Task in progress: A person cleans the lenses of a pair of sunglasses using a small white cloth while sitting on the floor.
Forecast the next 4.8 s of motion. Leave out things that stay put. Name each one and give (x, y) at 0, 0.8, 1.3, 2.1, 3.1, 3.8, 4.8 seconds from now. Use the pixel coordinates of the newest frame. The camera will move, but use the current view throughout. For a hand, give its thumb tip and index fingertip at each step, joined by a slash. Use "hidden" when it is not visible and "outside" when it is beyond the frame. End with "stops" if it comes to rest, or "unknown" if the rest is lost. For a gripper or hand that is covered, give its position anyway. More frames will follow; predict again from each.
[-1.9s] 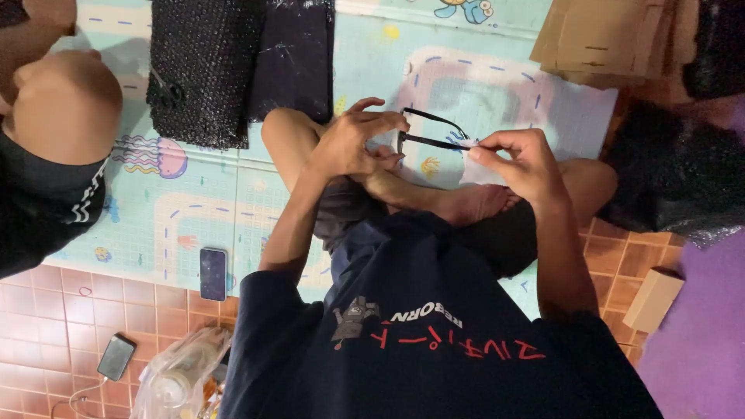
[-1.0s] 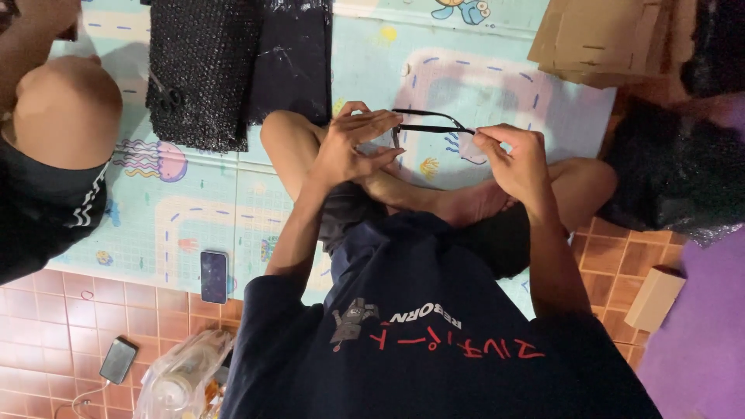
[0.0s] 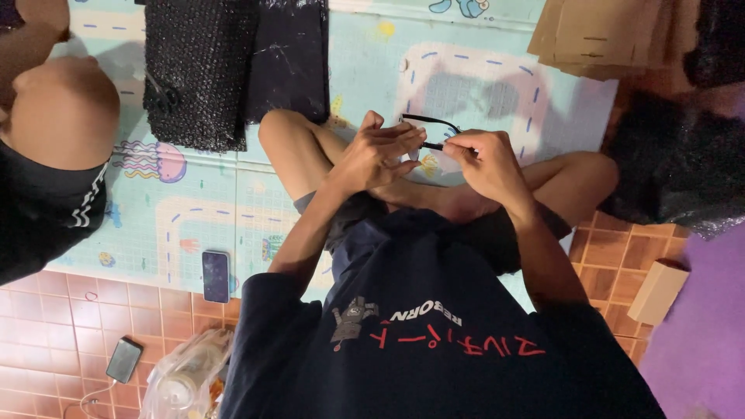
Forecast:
black sunglasses: (416, 136) (419, 140) (420, 142) (404, 136) (390, 154) (409, 167) (394, 157)
small white cloth: (448, 161) (433, 160) (445, 173) (484, 156) (519, 115) (468, 106) (473, 120)
left hand: (423, 159)/(426, 138) (424, 162)/(427, 146) (419, 168)/(422, 148) (402, 160)/(398, 134) (375, 127)/(377, 112) (398, 136)/(426, 137) (371, 122)/(402, 113)
right hand: (445, 143)/(441, 149) (428, 143)/(428, 147) (438, 156)/(435, 160) (483, 132)/(478, 142) (534, 116)/(534, 100) (500, 98)/(503, 102) (476, 117)/(477, 102)

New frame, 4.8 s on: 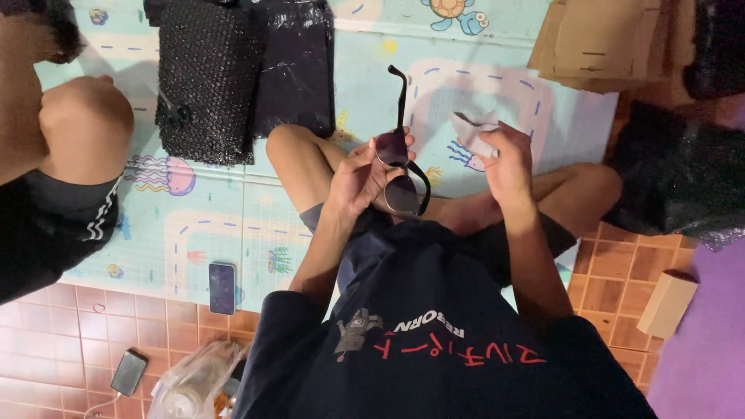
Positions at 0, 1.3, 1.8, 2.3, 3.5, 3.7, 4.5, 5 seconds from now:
black sunglasses: (398, 171) (415, 192) (443, 198) (446, 180) (457, 208) (438, 192) (404, 144) (408, 165)
small white cloth: (474, 135) (445, 142) (438, 149) (436, 147) (505, 97) (565, 79) (432, 161) (433, 167)
left hand: (375, 138)/(405, 129) (403, 155)/(428, 155) (418, 164)/(437, 163) (413, 164)/(433, 171) (434, 184)/(452, 191) (427, 181)/(424, 165) (424, 168)/(422, 130) (423, 181)/(413, 124)
right hand: (477, 132)/(478, 119) (457, 163)/(442, 144) (442, 156)/(440, 161) (442, 134)/(438, 148) (515, 96)/(505, 97) (562, 91)/(566, 79) (426, 164)/(424, 143) (433, 166)/(431, 169)

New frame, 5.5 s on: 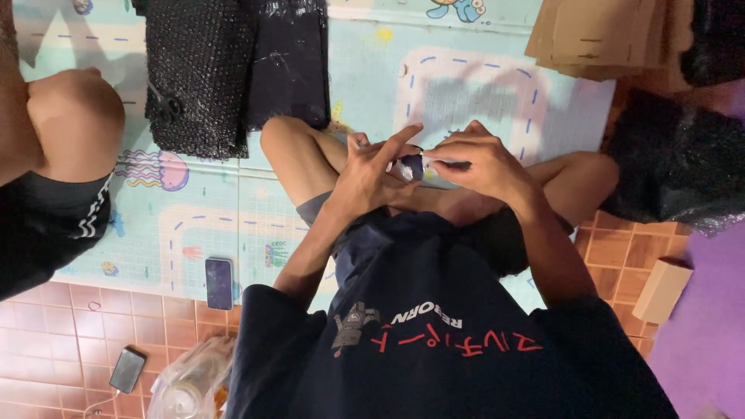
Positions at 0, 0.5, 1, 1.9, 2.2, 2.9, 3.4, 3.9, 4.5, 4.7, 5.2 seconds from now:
black sunglasses: (405, 164) (412, 165) (413, 156) (399, 154) (401, 156) (406, 163) (403, 163) (403, 165) (404, 169) (402, 166) (393, 153)
small white cloth: (428, 159) (447, 155) (426, 157) (422, 162) (432, 167) (443, 171) (462, 158) (428, 154) (460, 156) (467, 151) (489, 149)
left hand: (422, 182)/(418, 128) (426, 180)/(428, 168) (417, 175)/(418, 158) (423, 176)/(404, 116) (420, 175)/(392, 111) (423, 183)/(409, 117) (414, 185)/(399, 117) (421, 182)/(403, 113) (422, 188)/(404, 121) (421, 180)/(399, 120) (408, 183)/(388, 137)
right hand: (433, 162)/(429, 161) (438, 160)/(429, 152) (430, 156)/(425, 148) (422, 152)/(428, 157) (431, 159)/(431, 162) (437, 165)/(439, 161) (449, 166)/(450, 156) (426, 155)/(424, 150) (456, 157)/(452, 153) (461, 149)/(458, 147) (487, 138)/(489, 140)

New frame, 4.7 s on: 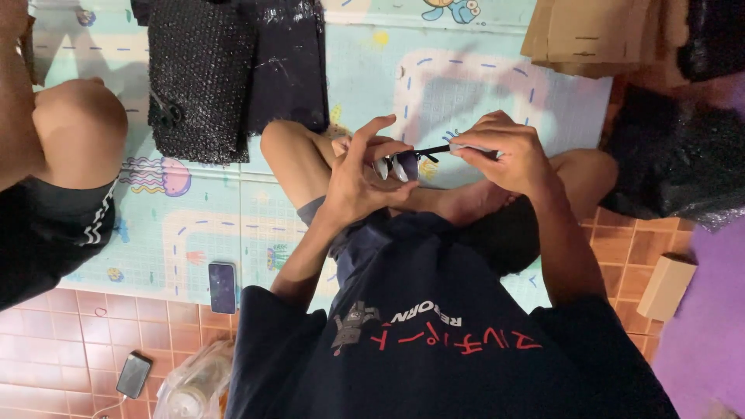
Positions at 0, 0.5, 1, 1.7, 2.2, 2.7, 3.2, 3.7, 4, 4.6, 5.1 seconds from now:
black sunglasses: (398, 165) (389, 152) (365, 140) (400, 151) (434, 171) (469, 72) (421, 160) (403, 155) (402, 155) (408, 155) (409, 153)
small white cloth: (462, 149) (485, 146) (556, 101) (504, 110) (468, 136) (497, 87) (454, 144) (429, 163) (422, 161) (424, 162) (432, 152)
left hand: (418, 179)/(393, 120) (404, 181)/(383, 137) (379, 172)/(345, 130) (413, 192)/(404, 149) (424, 207)/(446, 187) (406, 178)/(423, 165) (432, 184)/(430, 132) (418, 170)/(410, 133) (415, 171)/(408, 135) (411, 164)/(410, 140) (409, 160)/(411, 135)
right hand: (457, 147)/(453, 145) (482, 135)/(484, 137) (576, 81)/(559, 81) (527, 85)/(502, 86) (465, 101)/(470, 110) (496, 81)/(516, 113) (458, 123)/(479, 161) (452, 153)/(426, 133) (428, 161)/(436, 134) (416, 159)/(425, 155) (432, 155)/(432, 152)

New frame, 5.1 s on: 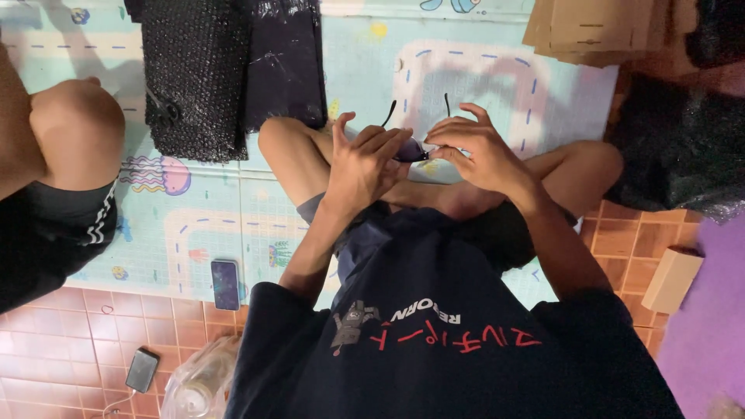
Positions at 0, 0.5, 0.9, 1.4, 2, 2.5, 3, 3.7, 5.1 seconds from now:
black sunglasses: (406, 150) (400, 155) (403, 164) (410, 178) (405, 176) (404, 173) (405, 176) (402, 176) (419, 187)
small white cloth: (430, 149) (421, 143) (423, 155) (429, 178) (428, 172) (429, 172) (432, 178) (457, 174) (442, 163)
left hand: (407, 157)/(408, 131) (411, 169)/(401, 139) (411, 180)/(405, 147) (421, 193)/(414, 163) (414, 193)/(412, 160) (421, 187)/(423, 150) (425, 187)/(426, 162) (409, 189)/(410, 167) (430, 187)/(404, 163)
right hand: (430, 152)/(430, 149) (426, 152)/(421, 140) (424, 161)/(421, 154) (430, 177)/(431, 165) (426, 176)/(419, 169) (431, 170)/(416, 169) (432, 177)/(423, 177) (457, 173)/(442, 165) (448, 157)/(437, 161)

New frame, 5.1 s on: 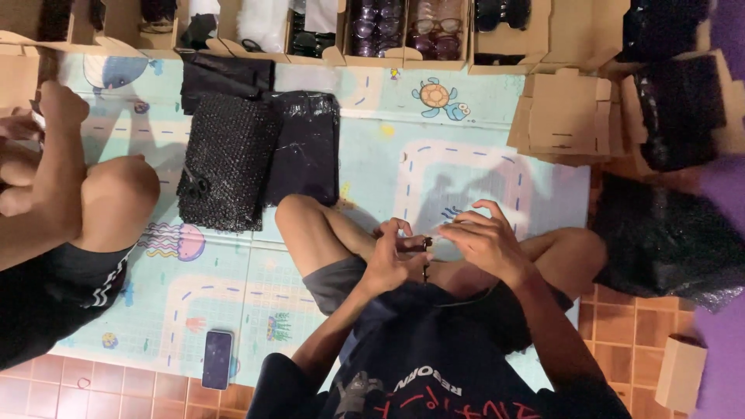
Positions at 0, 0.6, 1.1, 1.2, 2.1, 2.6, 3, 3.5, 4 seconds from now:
black sunglasses: (424, 256) (415, 262) (423, 256) (426, 256) (421, 260) (387, 222) (397, 208) (420, 209) (415, 214)
small white cloth: (445, 236) (473, 218) (431, 239) (420, 236) (498, 214) (559, 199) (509, 209) (447, 210) (432, 221)
left hand: (434, 257)/(411, 234) (422, 241)/(406, 225) (431, 249)/(411, 230) (433, 249)/(412, 229) (423, 236)/(405, 217) (390, 225)/(362, 201) (404, 219)/(378, 212) (426, 224)/(391, 217) (423, 225)/(388, 218)
right hand: (450, 231)/(440, 234) (470, 217)/(467, 213) (434, 234)/(430, 236) (424, 241)/(422, 235) (496, 207)/(493, 212) (583, 195)/(573, 191) (521, 200)/(520, 201) (478, 206)/(459, 199) (445, 228)/(431, 210)

